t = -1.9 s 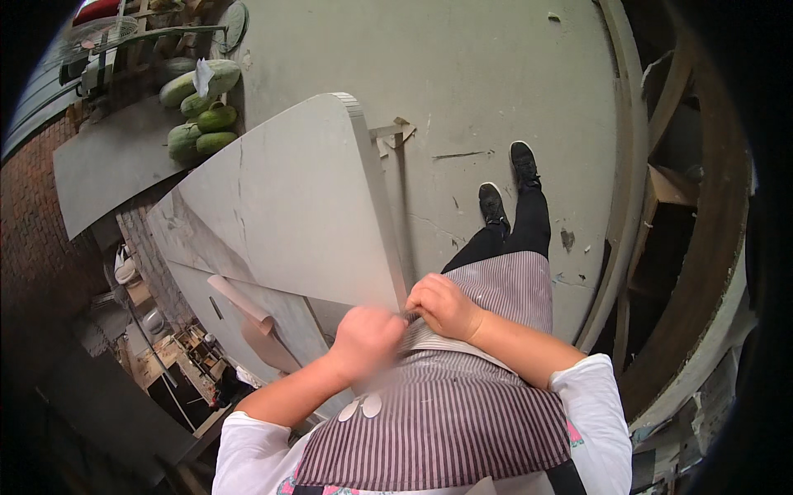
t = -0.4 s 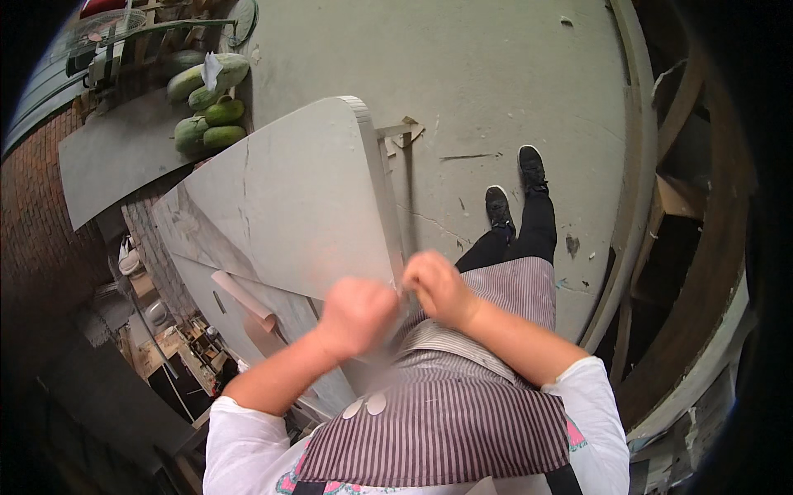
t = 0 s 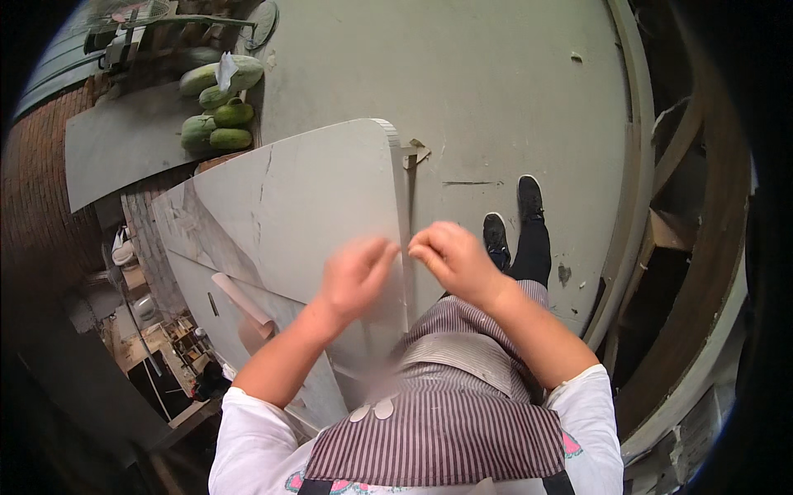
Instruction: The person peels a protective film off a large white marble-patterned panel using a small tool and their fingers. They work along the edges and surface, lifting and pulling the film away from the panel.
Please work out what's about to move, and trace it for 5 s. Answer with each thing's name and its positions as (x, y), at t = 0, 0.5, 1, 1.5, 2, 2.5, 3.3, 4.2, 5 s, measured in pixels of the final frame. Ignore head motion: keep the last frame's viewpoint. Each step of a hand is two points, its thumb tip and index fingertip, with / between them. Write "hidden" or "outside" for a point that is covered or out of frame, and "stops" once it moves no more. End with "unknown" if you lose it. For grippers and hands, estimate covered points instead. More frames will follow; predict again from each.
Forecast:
small thin metal blade: (405, 251) (398, 179) (412, 277) (411, 292) (465, 275) (471, 236) (397, 117) (370, 126) (402, 134)
left hand: (392, 250)/(383, 257) (385, 176)/(375, 188) (400, 279)/(388, 286) (396, 298)/(385, 305) (351, 236)/(335, 207) (429, 350)/(442, 335) (386, 170)/(376, 151) (365, 142)/(355, 144) (391, 146)/(381, 152)
right hand: (416, 252)/(419, 242) (408, 179)/(413, 179) (420, 276)/(423, 272) (426, 300)/(426, 293) (466, 270)/(467, 269) (483, 247)/(481, 246) (421, 111)/(416, 109) (385, 106)/(384, 103) (422, 124)/(421, 120)

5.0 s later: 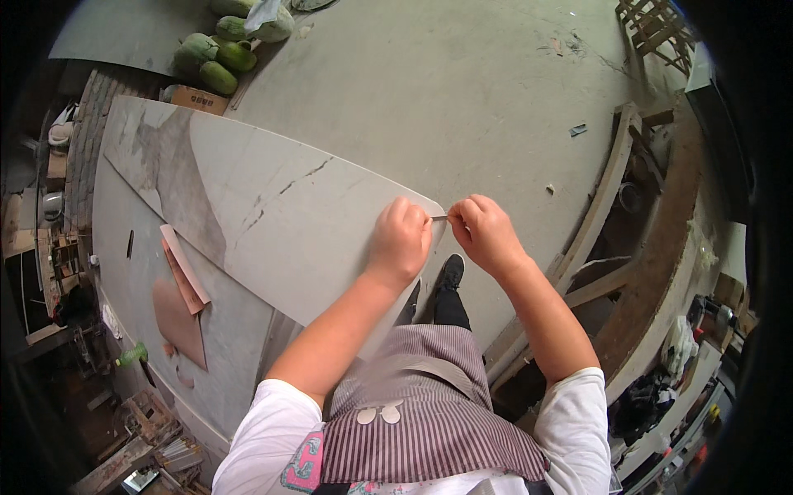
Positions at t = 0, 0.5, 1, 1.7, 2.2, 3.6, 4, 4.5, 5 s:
small thin metal blade: (440, 218) (437, 210) (428, 197) (431, 241) (403, 292) (453, 338) (469, 345) (493, 344) (504, 333)
left hand: (426, 220)/(419, 223) (421, 213)/(417, 215) (416, 202)/(413, 204) (417, 240)/(414, 240) (391, 291)/(386, 293) (346, 351)/(337, 344) (384, 262)/(360, 217) (435, 208)/(408, 165) (465, 302)/(466, 258)
right hand: (456, 219)/(458, 217) (453, 207)/(453, 207) (445, 191)/(444, 190) (447, 242)/(450, 245) (418, 294)/(422, 297) (466, 346)/(470, 346) (483, 354)/(486, 352) (502, 355)/(504, 354) (512, 344)/(514, 345)

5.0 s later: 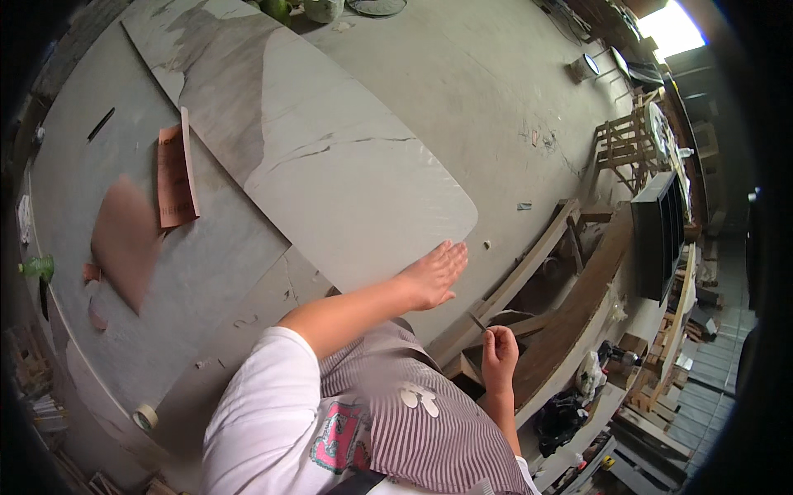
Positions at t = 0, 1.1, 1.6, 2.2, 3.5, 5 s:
small thin metal blade: (480, 324) (468, 228) (471, 213) (452, 206) (437, 216) (452, 216)
left hand: (451, 294)/(463, 258) (320, 197)/(304, 168) (301, 189)/(284, 157) unknown
right hand: (486, 333)/(487, 334) (470, 236)/(473, 231) (469, 220)/(473, 210) (458, 217)/(460, 206) (445, 228)/(444, 218) (442, 237)/(441, 223)

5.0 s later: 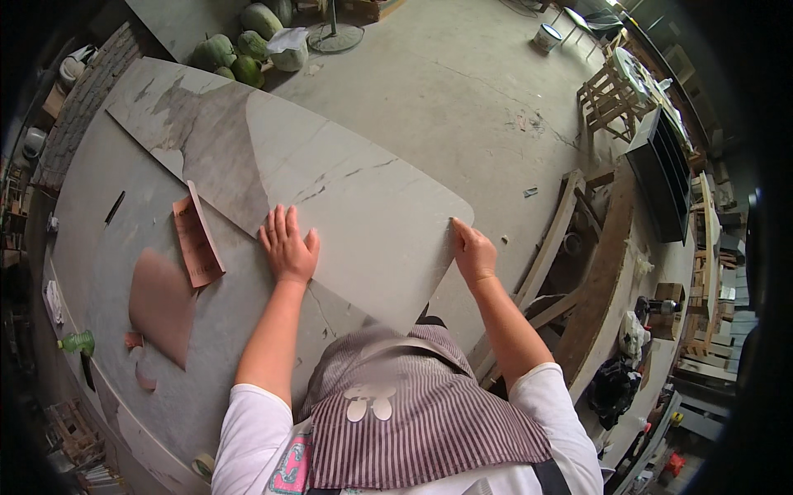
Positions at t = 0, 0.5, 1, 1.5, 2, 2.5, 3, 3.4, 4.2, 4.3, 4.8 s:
small thin metal blade: (452, 220) (470, 207) (410, 171) (386, 179) (342, 167) (389, 227) (434, 227) (443, 156) (339, 148) stops
left hand: (310, 232)/(290, 207) (311, 232)/(290, 207) (315, 234)/(294, 209) (314, 234)/(295, 209) (314, 236)/(297, 211) (329, 242)/(317, 215) (434, 237)/(429, 233) (329, 216)/(315, 208) (290, 225)/(263, 210) unknown
right hand: (448, 241)/(444, 229) (472, 216)/(472, 205) (413, 186)/(410, 174) (390, 193)/(384, 185) (352, 174)/(349, 167) (394, 227)/(393, 213) (444, 226)/(437, 222) (444, 154)/(440, 160) (344, 145)/(344, 153) stops

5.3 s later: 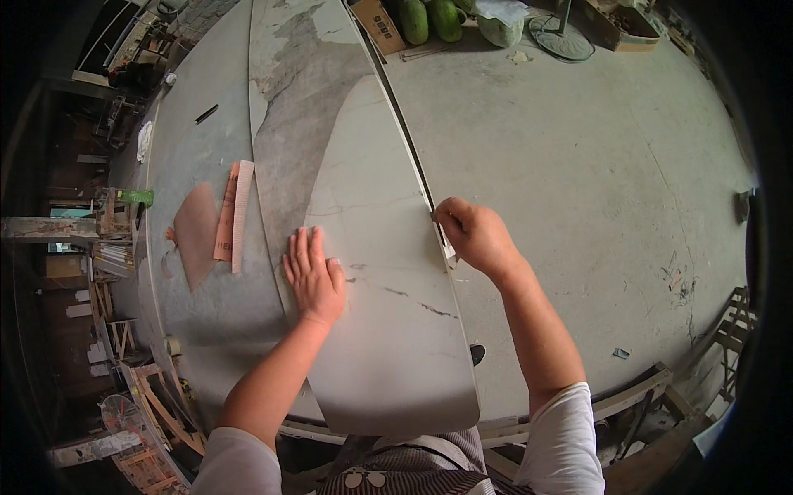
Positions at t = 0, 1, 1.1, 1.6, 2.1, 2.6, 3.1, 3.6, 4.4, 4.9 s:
small thin metal blade: (434, 215) (433, 215) (434, 217) (441, 238) (447, 261) (455, 288) (460, 308) (466, 342) stops
right hand: (447, 219)/(442, 218) (447, 217)/(443, 218) (448, 220)/(444, 222) (452, 239)/(450, 241) (458, 265)/(457, 266) (466, 292)/(466, 292) (469, 314)/(471, 313) (475, 351)/(477, 348) (472, 343)/(471, 338) (472, 342)/(469, 341)

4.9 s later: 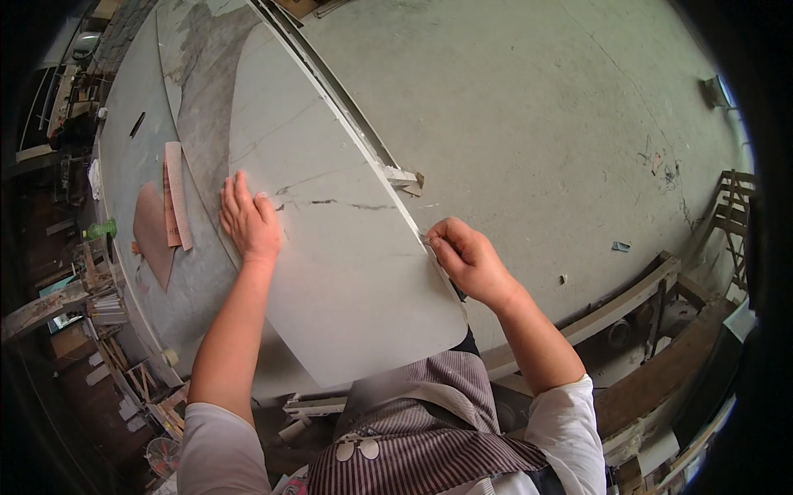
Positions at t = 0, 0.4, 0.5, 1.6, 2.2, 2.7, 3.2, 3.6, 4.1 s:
small thin metal blade: (426, 240) (424, 239) (424, 240) (439, 264) (349, 116) (359, 154) (419, 263) (444, 308) (465, 329)
right hand: (434, 243)/(432, 243) (435, 245)/(433, 241) (436, 246)/(434, 243) (449, 266)/(450, 263) (358, 114)/(363, 122) (368, 150)/(372, 149) (430, 264)/(431, 258) (456, 312)/(459, 305) (471, 336)/(475, 330)

